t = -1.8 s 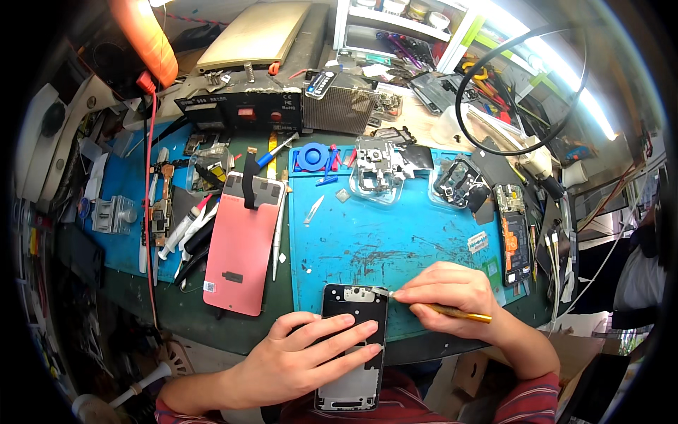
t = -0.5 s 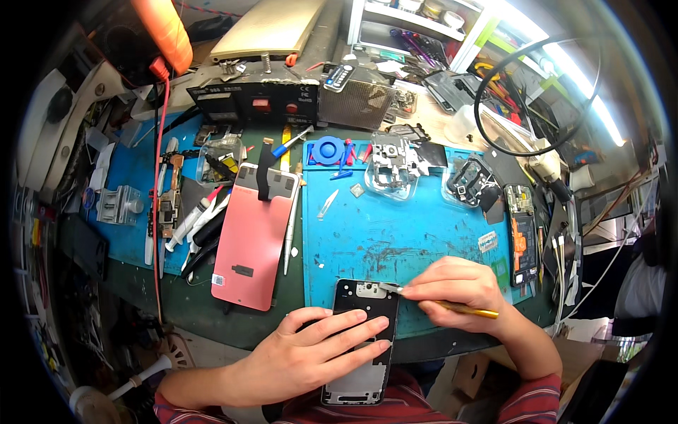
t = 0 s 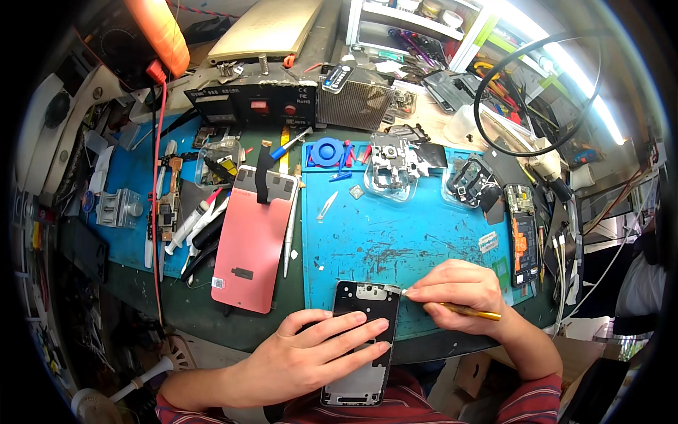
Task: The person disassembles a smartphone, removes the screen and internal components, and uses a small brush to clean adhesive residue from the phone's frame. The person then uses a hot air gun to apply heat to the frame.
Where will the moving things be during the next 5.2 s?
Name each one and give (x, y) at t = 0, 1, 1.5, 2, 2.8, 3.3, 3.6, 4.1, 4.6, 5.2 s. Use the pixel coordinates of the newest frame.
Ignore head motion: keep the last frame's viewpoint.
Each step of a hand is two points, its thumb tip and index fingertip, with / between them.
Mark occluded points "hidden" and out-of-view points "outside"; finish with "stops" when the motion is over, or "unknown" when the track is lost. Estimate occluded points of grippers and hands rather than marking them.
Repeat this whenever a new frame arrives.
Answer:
gold-handled craft knife: (445, 304) (443, 305) (442, 305) (435, 302) (430, 303) (422, 302) (425, 306) (419, 304) (423, 305) (416, 302)
right hand: (425, 305)/(412, 295) (424, 303)/(410, 295) (422, 303)/(407, 293) (418, 303)/(405, 293) (410, 303)/(396, 292) (401, 302)/(387, 290) (401, 304)/(387, 292) (400, 303)/(383, 292) (400, 303)/(385, 292) (393, 302)/(379, 290)

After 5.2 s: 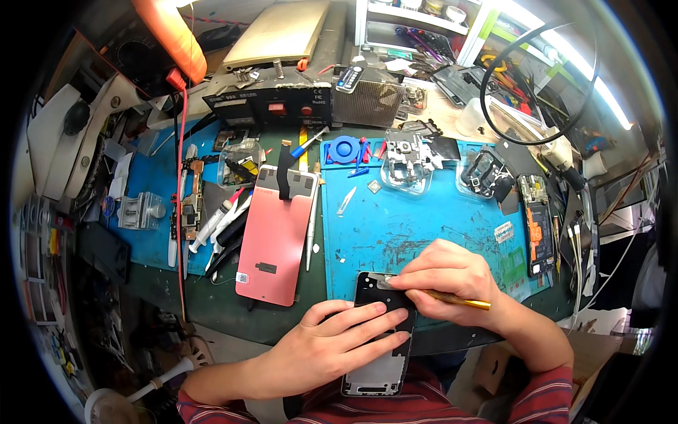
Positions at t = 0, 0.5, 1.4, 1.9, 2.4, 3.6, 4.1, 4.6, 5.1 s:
black smartphone frame: (380, 334) (379, 335) (371, 336) (344, 330) (378, 351) (368, 345) (369, 346) (387, 346) (391, 346)
gold-handled craft knife: (434, 294) (436, 294) (427, 273) (415, 265) (479, 297) (468, 299) (468, 306) (473, 331) (457, 324)
left hand: (364, 351)/(401, 335) (364, 352)/(402, 336) (353, 356)/(392, 338) (319, 364)/(335, 345) (349, 374)/(374, 368) (329, 363)/(360, 360) (332, 365)/(362, 360) (365, 380)/(378, 368) (382, 375)/(394, 368)
right hand: (412, 294)/(399, 282) (410, 294)/(396, 283) (405, 284)/(386, 276) (398, 274)/(378, 266) (459, 306)/(443, 299) (453, 304)/(437, 300) (454, 306)/(439, 302) (454, 330)/(454, 315) (435, 322)/(432, 305)

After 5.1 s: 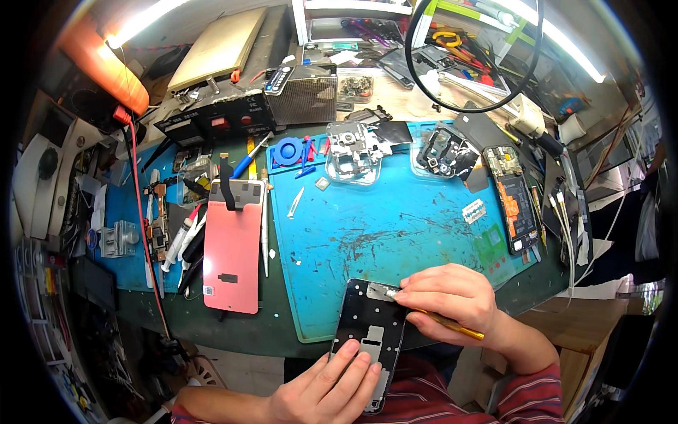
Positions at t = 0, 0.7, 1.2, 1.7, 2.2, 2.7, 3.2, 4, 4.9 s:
gold-handled craft knife: (432, 314) (435, 313) (434, 309) (431, 309) (433, 309) (427, 305) (429, 304) (421, 301) (424, 297)
right hand: (409, 314)/(401, 298) (414, 313)/(405, 297) (413, 308)/(402, 295) (413, 307)/(401, 295) (409, 306)/(399, 292) (405, 304)/(395, 290) (406, 304)/(396, 289) (399, 300)/(389, 288) (399, 296)/(388, 285)

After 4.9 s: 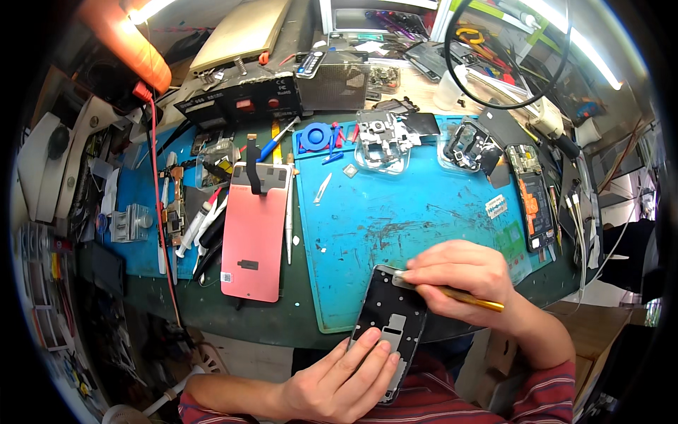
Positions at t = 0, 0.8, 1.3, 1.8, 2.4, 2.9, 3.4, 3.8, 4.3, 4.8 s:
gold-handled craft knife: (446, 290) (470, 284) (475, 301) (476, 300) (466, 296) (472, 295) (471, 297) (468, 297) (471, 291) (465, 288)
right hand: (421, 289)/(412, 277) (446, 289)/(435, 276) (456, 302)/(448, 289) (456, 302)/(449, 290) (445, 296)/(435, 284) (449, 295)/(440, 286) (449, 298)/(440, 286) (448, 296)/(438, 287) (447, 292)/(438, 283) (444, 290)/(434, 280)

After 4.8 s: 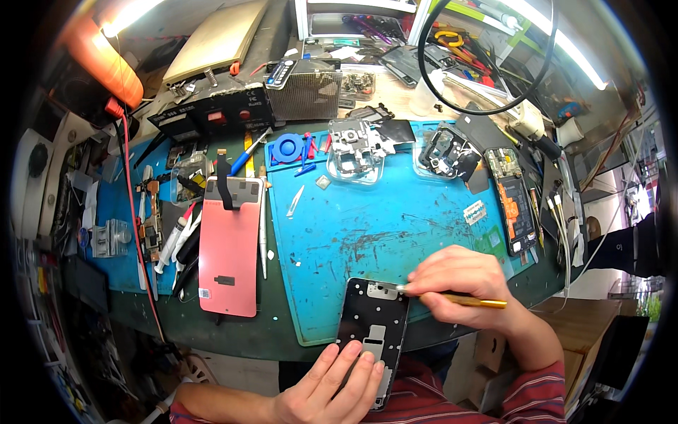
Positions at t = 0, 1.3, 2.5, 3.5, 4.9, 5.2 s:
black smartphone frame: (372, 341) (370, 341) (371, 340) (339, 323) (346, 342) (337, 343)
gold-handled craft knife: (445, 296) (434, 302) (423, 298) (438, 257) (445, 274) (445, 274)
left hand: (363, 382)/(372, 365) (365, 377)/(373, 363) (366, 377)/(375, 363) (344, 361)/(345, 352) (280, 329)/(368, 305) (275, 333)/(359, 307)
right hand: (423, 298)/(413, 289) (415, 302)/(406, 292) (404, 301)/(393, 288) (449, 301)/(448, 272) (513, 139)/(517, 134) (525, 113)/(532, 103)

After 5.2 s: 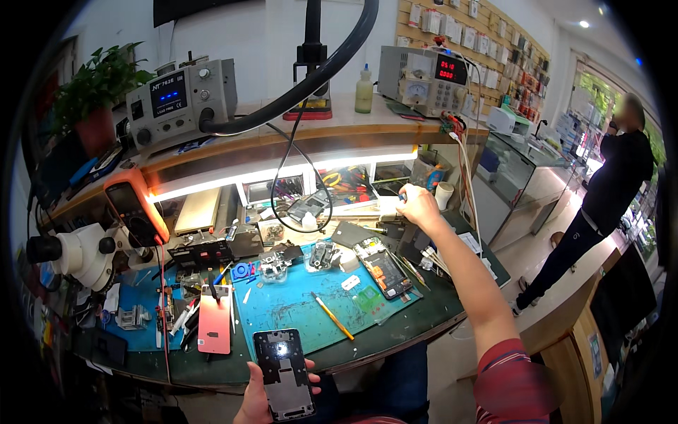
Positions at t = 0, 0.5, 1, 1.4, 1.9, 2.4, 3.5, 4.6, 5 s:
black smartphone frame: (283, 374) (279, 376) (261, 376) (256, 392) (239, 413) outside outside (232, 421) (232, 413)
small blue brush: (404, 196) (411, 192) (343, 291) (267, 316) (285, 346) (290, 364) (262, 405) (289, 354) (274, 381)
left hand: (241, 359)/(297, 355) (232, 362)/(294, 354) (215, 366)/(275, 347) (211, 384)/(273, 371) (196, 412)/(257, 393) (195, 415)/(260, 406) (220, 413)/(276, 406) (181, 404)/(242, 397) (186, 396)/(241, 388)
right hand: (397, 204)/(402, 193) (413, 192)/(413, 178) (336, 311)/(327, 293) (289, 345)/(277, 328) (294, 367)/(287, 359) (290, 376)/(287, 357) (278, 390)/(274, 384) (303, 362)/(294, 351) (298, 395)/(284, 386)

